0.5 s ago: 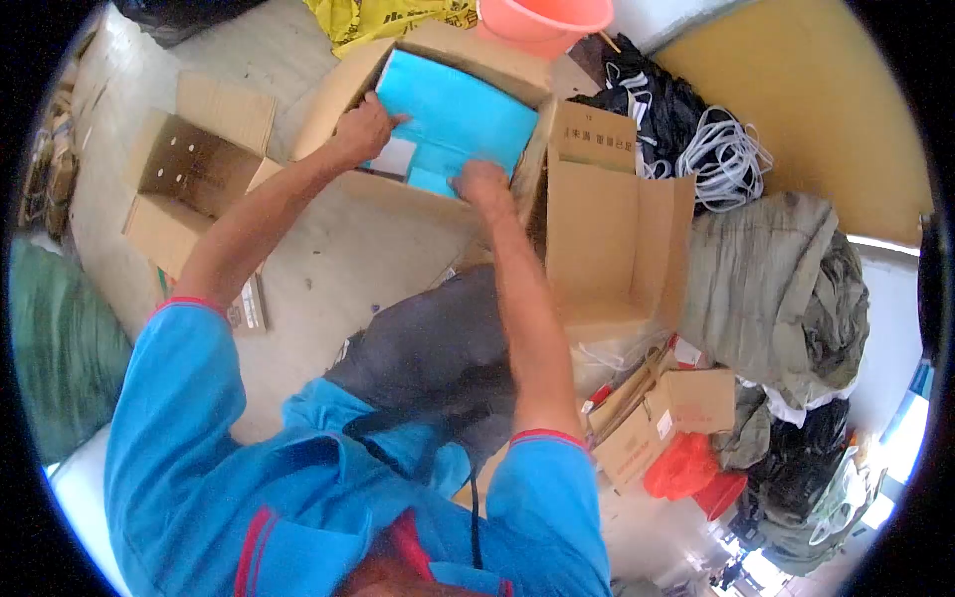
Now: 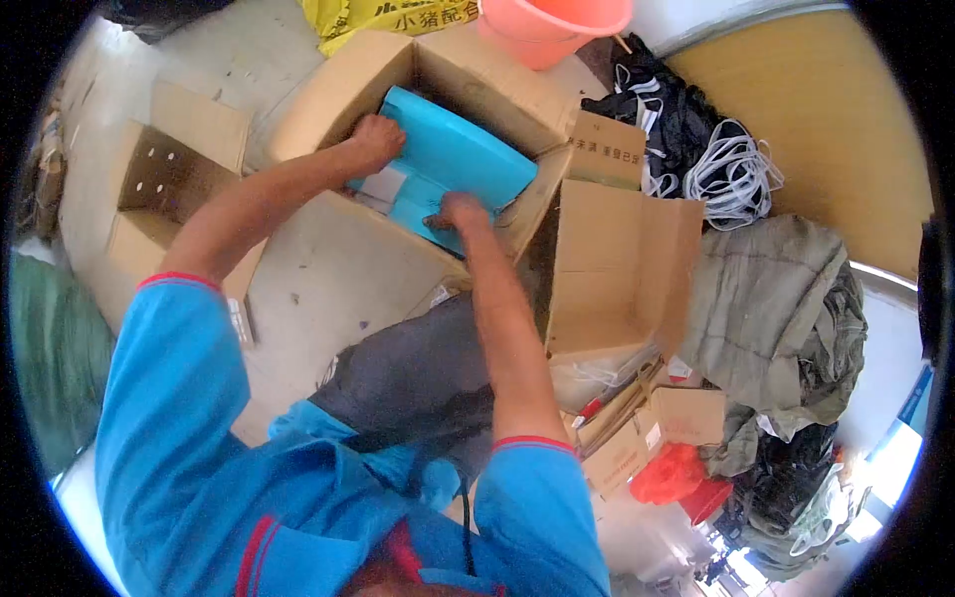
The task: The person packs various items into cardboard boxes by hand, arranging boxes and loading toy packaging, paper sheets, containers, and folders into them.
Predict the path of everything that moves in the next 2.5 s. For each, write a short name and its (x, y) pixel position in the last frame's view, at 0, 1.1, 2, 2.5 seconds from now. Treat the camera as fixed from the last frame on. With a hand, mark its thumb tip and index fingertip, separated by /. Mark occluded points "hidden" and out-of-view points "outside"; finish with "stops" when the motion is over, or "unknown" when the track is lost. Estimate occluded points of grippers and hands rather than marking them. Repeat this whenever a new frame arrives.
blue plastic folder with white label: (440, 164) (449, 172) (419, 188) (418, 187)
left hand: (381, 152)/(384, 148) (471, 125)/(472, 115) (461, 177)/(480, 170) (474, 169)/(489, 161)
right hand: (425, 225)/(449, 214) (417, 220)/(440, 216) (423, 221)/(427, 217) (435, 216)/(434, 213)

